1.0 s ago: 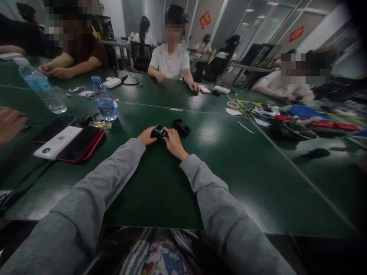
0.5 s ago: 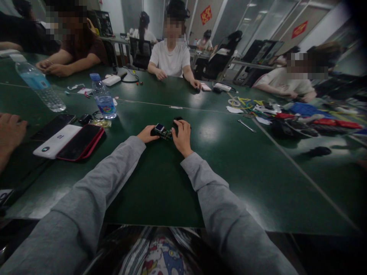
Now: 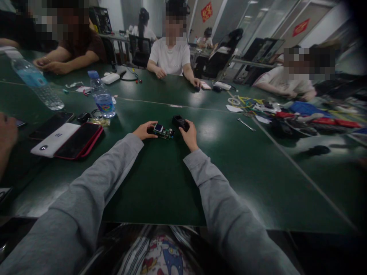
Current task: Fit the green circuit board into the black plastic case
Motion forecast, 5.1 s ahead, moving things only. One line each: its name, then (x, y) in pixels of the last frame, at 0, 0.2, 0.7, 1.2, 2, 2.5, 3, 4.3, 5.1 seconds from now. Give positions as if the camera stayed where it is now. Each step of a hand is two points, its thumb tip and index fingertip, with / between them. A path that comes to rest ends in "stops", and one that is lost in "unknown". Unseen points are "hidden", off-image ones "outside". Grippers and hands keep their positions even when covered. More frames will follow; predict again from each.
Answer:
black plastic case: (181, 123) (178, 120) (166, 126) (163, 131) (166, 130) (163, 130) (163, 129) (181, 115) (179, 124)
left hand: (156, 138)/(158, 123) (156, 138)/(157, 121) (156, 137)/(157, 119) (157, 138)/(158, 122) (157, 126)/(158, 122) (158, 137)/(159, 123) stops
right hand: (180, 127)/(185, 120) (179, 123)/(183, 117) (168, 131)/(170, 121) (167, 139)/(167, 126) (167, 137)/(168, 126) (167, 139)/(167, 127) (167, 138)/(167, 126) (179, 123)/(187, 112) (179, 130)/(184, 120)

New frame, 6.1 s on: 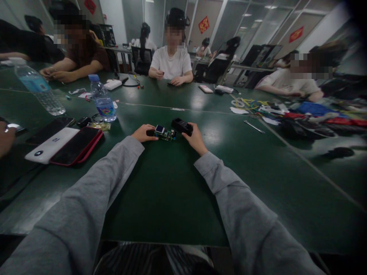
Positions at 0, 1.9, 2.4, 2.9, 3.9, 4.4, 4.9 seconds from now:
black plastic case: (182, 127) (163, 134) (163, 134) (165, 133) (165, 133) (171, 120) (167, 124)
left hand: (157, 140)/(157, 133) (158, 141)/(158, 129) (158, 141)/(157, 129) (158, 139)/(158, 129) (157, 138)/(158, 130) (161, 126)/(162, 114) (159, 128)/(158, 122)
right hand: (183, 133)/(187, 123) (169, 143)/(171, 131) (169, 143)/(171, 129) (170, 142)/(173, 131) (170, 141)/(173, 129) (175, 128)/(177, 115) (172, 130)/(172, 119)

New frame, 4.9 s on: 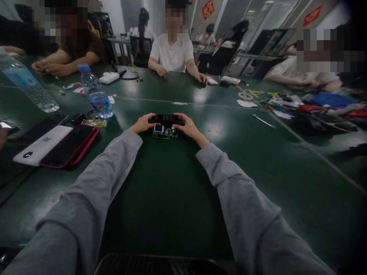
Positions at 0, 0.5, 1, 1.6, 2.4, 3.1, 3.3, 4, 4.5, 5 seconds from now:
black plastic case: (167, 120) (167, 120) (166, 120) (170, 112) (164, 132) stops
left hand: (159, 125)/(158, 118) (158, 126)/(158, 118) (158, 125)/(157, 118) (161, 116)/(158, 104) (156, 139)/(155, 128) (156, 139)/(155, 128) (156, 139)/(155, 128) (157, 139)/(155, 127) (156, 137)/(156, 125) (157, 137)/(156, 124)
right hand: (172, 127)/(173, 115) (173, 127)/(173, 115) (172, 127)/(172, 114) (173, 120)/(175, 106) (172, 141)/(172, 127) (172, 141)/(171, 127) (173, 141)/(172, 127) (173, 140)/(172, 126) stops

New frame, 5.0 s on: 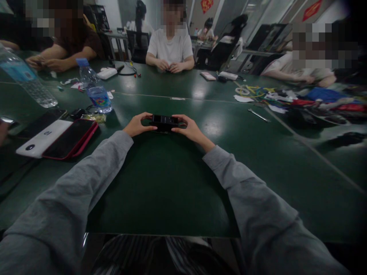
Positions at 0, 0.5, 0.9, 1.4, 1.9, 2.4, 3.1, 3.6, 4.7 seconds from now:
black plastic case: (165, 123) (165, 120) (165, 116) (164, 114) (164, 114) (163, 114) (165, 108) (165, 118) (163, 125)
left hand: (156, 129)/(155, 117) (156, 127)/(155, 115) (157, 123)/(155, 110) (156, 119)/(155, 111) (154, 121)/(154, 113) (154, 121)/(154, 113) (158, 114)/(154, 102) (156, 126)/(154, 113) (155, 132)/(154, 121)
right hand: (172, 131)/(171, 117) (173, 129)/(172, 114) (173, 124)/(173, 110) (170, 120)/(170, 108) (170, 121)/(169, 109) (170, 121)/(169, 109) (170, 115)/(171, 101) (173, 126)/(172, 112) (170, 134)/(171, 120)

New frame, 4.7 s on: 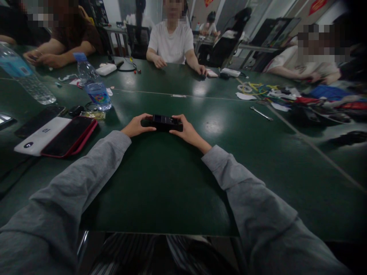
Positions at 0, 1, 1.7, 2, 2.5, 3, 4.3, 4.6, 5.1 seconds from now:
black plastic case: (163, 123) (163, 123) (164, 122) (164, 122) (165, 121) (165, 120) (183, 111) (183, 115) (183, 116)
right hand: (170, 132)/(172, 118) (169, 133)/(172, 119) (171, 131)/(172, 117) (171, 130)/(172, 116) (171, 130)/(172, 115) (171, 129)/(173, 115) (183, 119)/(190, 108) (184, 123)/(190, 113) (184, 123)/(190, 113)

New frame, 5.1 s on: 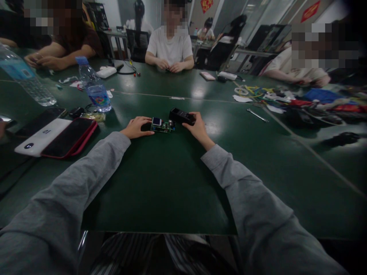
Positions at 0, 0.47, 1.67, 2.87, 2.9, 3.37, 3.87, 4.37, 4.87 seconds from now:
black plastic case: (182, 118) (175, 113) (163, 126) (167, 124) (167, 124) (167, 124) (168, 122) (171, 117) (181, 119)
left hand: (153, 133)/(153, 124) (152, 131)/(151, 114) (153, 134)/(152, 122) (153, 135)/(152, 124) stops
right hand: (183, 125)/(189, 114) (177, 121)/(182, 109) (169, 135)/(171, 122) (170, 133)/(172, 120) (170, 133)/(173, 120) (170, 132)/(173, 119) (171, 130)/(175, 117) (174, 124)/(178, 113) (182, 125)/(188, 115)

